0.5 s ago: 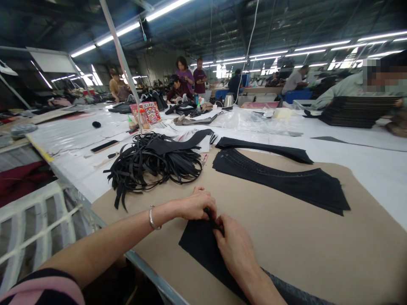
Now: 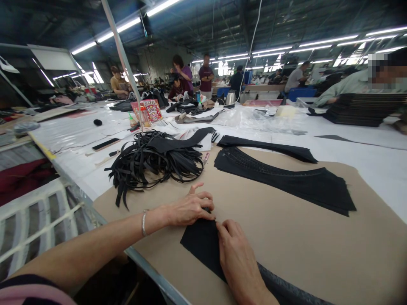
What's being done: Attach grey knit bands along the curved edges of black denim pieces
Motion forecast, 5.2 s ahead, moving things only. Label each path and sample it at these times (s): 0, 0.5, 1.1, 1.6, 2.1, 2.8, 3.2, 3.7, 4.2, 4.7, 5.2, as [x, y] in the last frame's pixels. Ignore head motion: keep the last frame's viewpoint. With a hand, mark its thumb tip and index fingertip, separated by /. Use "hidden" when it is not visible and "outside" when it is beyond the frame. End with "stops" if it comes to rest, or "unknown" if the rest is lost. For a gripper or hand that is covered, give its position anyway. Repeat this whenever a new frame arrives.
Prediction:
black denim piece with curved grey edge: [243, 280] [241, 278] [237, 275] [236, 273] [235, 273] [236, 275] [241, 274] [257, 289] [267, 299] [271, 302] outside
left hand: [205, 214]/[215, 222] [196, 219]/[209, 219] [197, 223]/[210, 219] [197, 223]/[209, 219] [196, 224]/[209, 218] [195, 228]/[208, 219] [194, 226]/[208, 220] [207, 223]/[213, 220] [220, 233]/[232, 243] [218, 238]/[232, 246] [221, 246]/[240, 252]
right hand: [226, 236]/[213, 229] [227, 241]/[213, 224] [221, 236]/[208, 213] [221, 235]/[208, 213] [218, 234]/[207, 210] [215, 237]/[206, 207] [227, 237]/[219, 204] [230, 244]/[227, 238] [240, 252]/[234, 248] [244, 256]/[237, 255] [258, 268]/[248, 271]

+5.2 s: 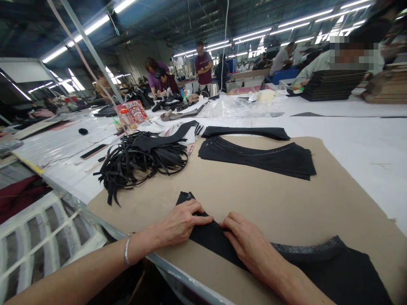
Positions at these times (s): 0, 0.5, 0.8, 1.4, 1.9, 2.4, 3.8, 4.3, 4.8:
black denim piece with curved grey edge: [242, 255] [245, 257] [248, 259] [251, 259] [246, 264] [245, 267] [256, 274] [254, 273] [257, 272]
left hand: [199, 220]/[215, 221] [199, 222]/[215, 223] [205, 228]/[225, 227] [225, 238]/[241, 237] [222, 256]/[239, 249] [235, 249]/[250, 251] [258, 275]/[280, 265] [266, 278]/[288, 263] [287, 275]/[309, 267]
right hand: [228, 231]/[221, 234] [241, 238]/[233, 246] [246, 241]/[238, 249] [252, 246]/[245, 252] [253, 253]/[251, 255] [254, 257]/[253, 256] [296, 272]/[289, 277] [314, 276]/[313, 284] [323, 282]/[316, 268]

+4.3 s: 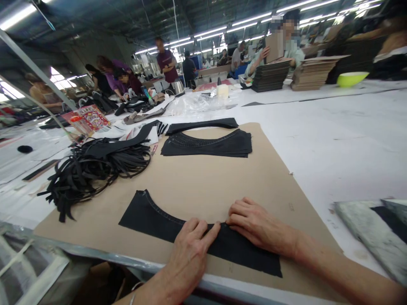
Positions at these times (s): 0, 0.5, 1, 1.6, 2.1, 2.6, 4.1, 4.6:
black denim piece with curved grey edge: [194, 238] [195, 236] [194, 237] [196, 237] [195, 236] [196, 237] [199, 246] [199, 246]
left hand: [204, 239]/[220, 223] [216, 231]/[231, 221] [224, 228]/[242, 222] [229, 227]/[244, 220] [232, 232]/[244, 226] [234, 237]/[250, 225] [237, 283]/[252, 257] [236, 282]/[252, 259]
right hand: [233, 226]/[234, 231] [239, 228]/[236, 219] [248, 221]/[244, 220] [249, 221]/[245, 220] [253, 218]/[251, 221] [254, 217]/[250, 219] [251, 251]/[256, 257] [250, 244]/[253, 253]

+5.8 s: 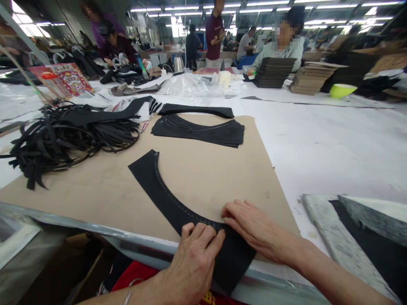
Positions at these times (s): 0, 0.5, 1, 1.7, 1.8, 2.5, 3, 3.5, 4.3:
left hand: [209, 251]/[227, 233] [216, 229]/[229, 222] [219, 227]/[234, 231] [227, 235]/[238, 236] [227, 236]/[238, 235] [226, 241]/[242, 229] [221, 241]/[244, 231] [223, 241]/[241, 230] [208, 233]/[222, 226]
right hand: [228, 221]/[227, 225] [237, 233]/[234, 227] [241, 232]/[237, 230] [248, 233]/[243, 237] [249, 233]/[244, 239] [257, 241]/[246, 238] [269, 243]/[248, 231] [270, 255]/[243, 231] [253, 247]/[238, 225]

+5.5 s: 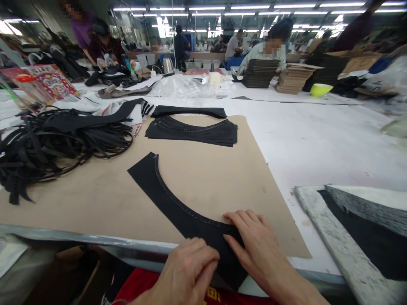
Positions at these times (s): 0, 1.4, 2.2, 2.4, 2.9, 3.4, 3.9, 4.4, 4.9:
black denim piece with curved grey edge: [184, 223] [171, 246] [169, 237] [168, 239] [166, 238] [168, 234] [170, 229] [167, 235] [169, 236]
left hand: [210, 259]/[218, 267] [200, 272]/[198, 240] [199, 260]/[197, 243] [200, 259]/[201, 248] [198, 262]/[202, 260] [199, 257]/[200, 248] [198, 253]/[194, 245] [200, 256]/[195, 238] [202, 260]/[196, 241]
right hand: [231, 233]/[223, 221] [214, 275]/[214, 267] [214, 268]/[202, 266] [214, 270]/[201, 262] [208, 271]/[202, 279] [210, 261]/[206, 274] [220, 259]/[216, 272] [211, 247]/[213, 264] [215, 254]/[211, 267]

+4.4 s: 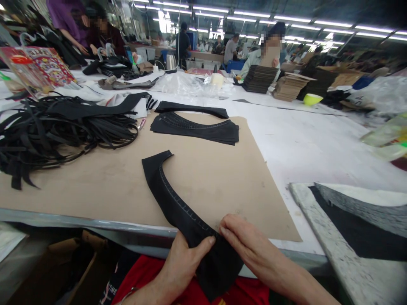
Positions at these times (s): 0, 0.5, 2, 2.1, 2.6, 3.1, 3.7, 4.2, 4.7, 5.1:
right hand: [223, 228]/[225, 242] [225, 236]/[222, 246] [224, 237]/[223, 248] [225, 237]/[223, 247] [230, 238]/[226, 244] [222, 238]/[220, 243] [224, 235]/[222, 243] [231, 237]/[223, 237] [223, 234]/[221, 240] [223, 233]/[220, 241]

